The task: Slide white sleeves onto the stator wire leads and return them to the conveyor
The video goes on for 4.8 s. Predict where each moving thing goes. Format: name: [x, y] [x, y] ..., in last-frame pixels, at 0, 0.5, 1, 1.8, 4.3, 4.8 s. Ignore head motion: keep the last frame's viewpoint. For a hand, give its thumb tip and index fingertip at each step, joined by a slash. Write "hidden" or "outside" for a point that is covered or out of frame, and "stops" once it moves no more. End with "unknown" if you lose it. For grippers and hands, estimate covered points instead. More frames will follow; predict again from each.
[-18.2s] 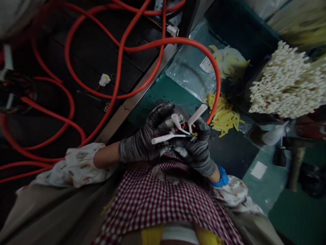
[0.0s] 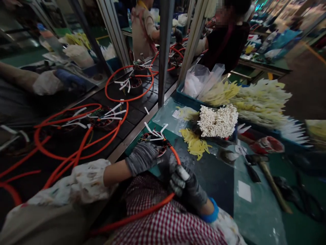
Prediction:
wound stator with orange cable and white sleeves: [154, 145] [157, 146] [160, 147] [166, 148] [163, 148] [156, 143]
right hand: [179, 165]/[171, 172] [179, 153]/[179, 146] [173, 159]/[172, 149] [177, 149]/[182, 150] [180, 146]/[175, 147] [151, 149]/[151, 147]

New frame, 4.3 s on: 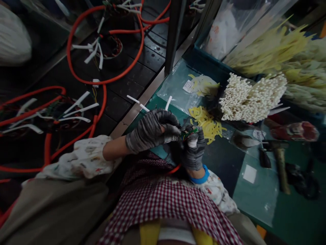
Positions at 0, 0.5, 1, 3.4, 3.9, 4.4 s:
wound stator with orange cable and white sleeves: [171, 133] [161, 127] [168, 136] [177, 140] [171, 139] [172, 140]
small white glue bottle: [250, 142] [250, 142] [250, 142] [250, 142] [250, 142] [272, 149]
left hand: [179, 135]/[177, 134] [143, 106]/[144, 104] [161, 156]/[170, 122] [177, 154]/[183, 130] [170, 152]/[176, 127] [170, 150]/[175, 127]
right hand: [193, 132]/[185, 131] [155, 134]/[155, 130] [162, 147]/[157, 145] [176, 156]/[176, 144] [227, 153]/[228, 149] [255, 147]/[253, 148]

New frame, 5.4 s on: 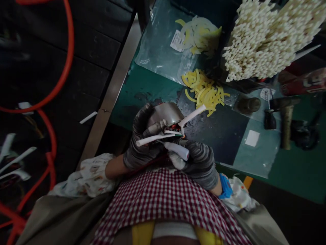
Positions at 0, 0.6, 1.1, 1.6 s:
wound stator with orange cable and white sleeves: [166, 124] [177, 122] [172, 116] [167, 98]
small white glue bottle: [177, 150] [182, 146] [224, 136] [257, 104]
left hand: [168, 138]/[165, 122] [172, 135]/[185, 115] [168, 130]/[180, 99] [165, 106]/[172, 83]
right hand: [170, 151]/[167, 146] [174, 148]/[174, 140] [221, 137]/[220, 130] [257, 107]/[294, 94]

